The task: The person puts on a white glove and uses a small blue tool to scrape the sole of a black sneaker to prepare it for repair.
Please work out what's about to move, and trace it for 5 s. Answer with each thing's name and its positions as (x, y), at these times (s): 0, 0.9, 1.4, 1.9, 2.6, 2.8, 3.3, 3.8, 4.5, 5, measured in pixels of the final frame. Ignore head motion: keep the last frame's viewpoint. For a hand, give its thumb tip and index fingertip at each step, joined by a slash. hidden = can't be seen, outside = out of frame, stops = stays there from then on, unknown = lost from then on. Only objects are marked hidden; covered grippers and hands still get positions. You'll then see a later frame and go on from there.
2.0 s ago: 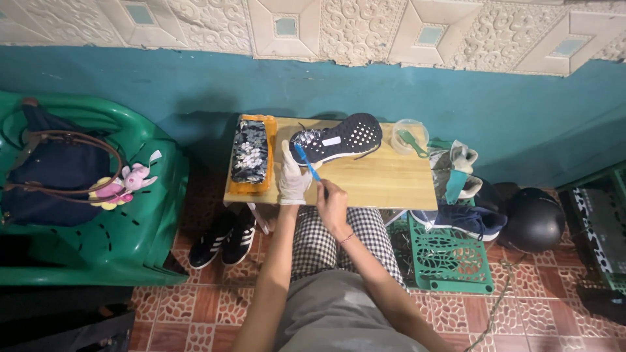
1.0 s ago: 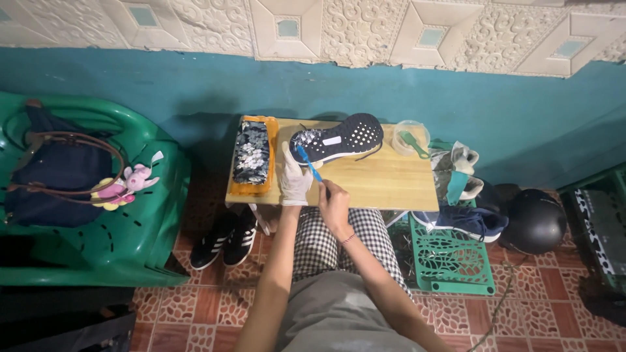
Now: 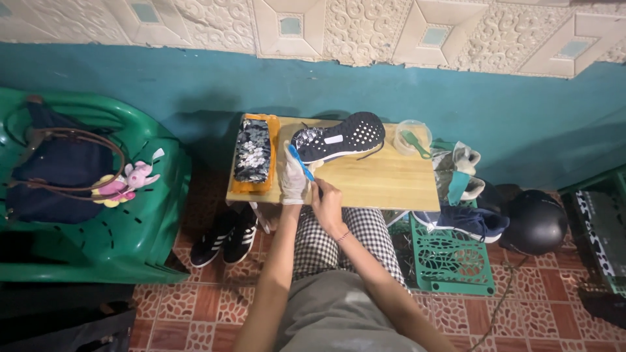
black sneaker with white-dotted sole: (338, 138) (338, 138) (338, 137) (338, 137) (338, 138) (337, 136) (326, 134) stops
small blue toothbrush-like tool: (301, 163) (308, 165) (314, 163) (312, 164) (321, 161) (304, 168) (304, 166) (312, 164) (304, 168) (317, 160)
right hand: (313, 180)/(311, 179) (318, 185)/(318, 182) (322, 183)/(321, 182) (322, 183)/(320, 182) (328, 181)/(326, 180) (316, 186)/(314, 184) (316, 185)/(314, 182) (321, 181)/(319, 180) (317, 187)/(316, 184) (326, 181)/(325, 179)

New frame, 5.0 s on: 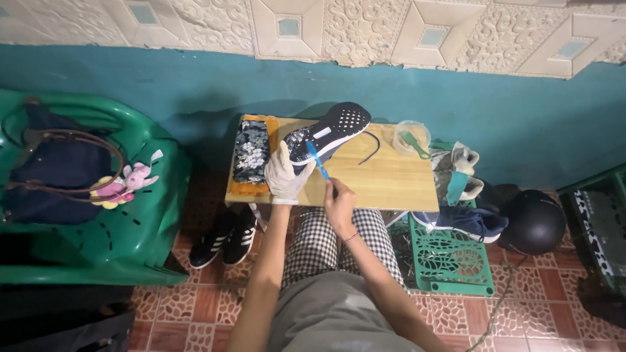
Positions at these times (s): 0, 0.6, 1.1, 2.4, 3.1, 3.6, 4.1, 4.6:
small blue toothbrush-like tool: (318, 160) (311, 163) (314, 157) (320, 147) (303, 157) (301, 153) (304, 147) (323, 141)
right hand: (327, 182)/(325, 180) (323, 182)/(320, 181) (326, 175)/(324, 175) (330, 170)/(324, 156) (318, 181)/(310, 168) (315, 177)/(307, 164) (318, 169)/(310, 155) (333, 165)/(326, 151)

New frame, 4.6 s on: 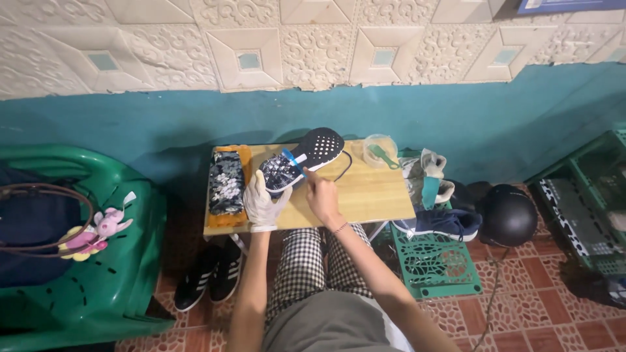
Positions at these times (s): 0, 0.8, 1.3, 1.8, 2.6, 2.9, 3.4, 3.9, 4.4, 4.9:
small blue toothbrush-like tool: (295, 163) (300, 163) (282, 174) (294, 170) (291, 175) (278, 183) (271, 189) (268, 177) (273, 170) (275, 165)
right hand: (307, 185)/(299, 172) (311, 184)/(304, 171) (295, 197)/(286, 185) (306, 194)/(299, 179) (303, 200)/(295, 185) (293, 207)/(285, 197) (288, 211)/(280, 199) (284, 201)/(274, 187) (285, 194)/(275, 181) (287, 192)/(279, 178)

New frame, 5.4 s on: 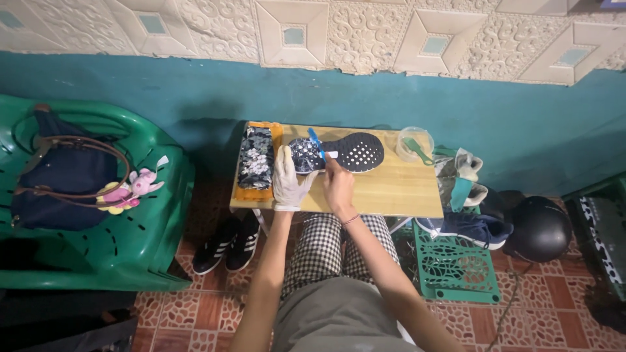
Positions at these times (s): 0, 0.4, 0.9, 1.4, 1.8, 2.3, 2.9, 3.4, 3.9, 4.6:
small blue toothbrush-like tool: (319, 146) (313, 148) (318, 149) (331, 149) (329, 149) (328, 150) (339, 151) (331, 155) stops
right hand: (324, 171)/(319, 156) (319, 174)/(315, 160) (323, 175)/(319, 160) (334, 175)/(331, 159) (332, 175)/(329, 159) (335, 176)/(332, 161) (341, 174)/(338, 160) (336, 178)/(332, 164) (334, 179)/(330, 167) (334, 180)/(329, 169)

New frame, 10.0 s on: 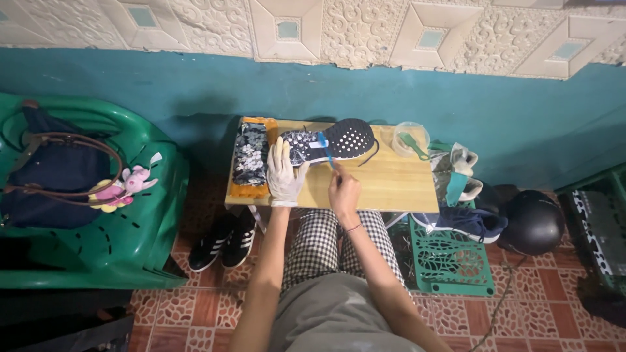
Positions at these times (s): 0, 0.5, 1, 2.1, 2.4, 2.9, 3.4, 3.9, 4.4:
black sneaker with white-dotted sole: (326, 143) (326, 143) (326, 143) (325, 142) (326, 142) (325, 143) (328, 146) (329, 149) (337, 148)
small blue toothbrush-like tool: (328, 152) (322, 153) (320, 154) (335, 149) (329, 150) (331, 148) (333, 153) (341, 155) (412, 140)
left hand: (310, 163)/(286, 143) (309, 163)/(286, 143) (310, 162)/(286, 143) (310, 162)/(286, 143) (310, 162)/(286, 143) (310, 161)/(287, 143) (314, 164)/(291, 147) (322, 171)/(317, 132) (335, 171)/(320, 136)
right hand: (333, 175)/(329, 163) (330, 175)/(325, 165) (329, 176)/(325, 165) (340, 173)/(336, 160) (334, 174)/(329, 163) (337, 170)/(333, 157) (339, 175)/(336, 163) (348, 176)/(345, 163) (419, 154)/(417, 148)

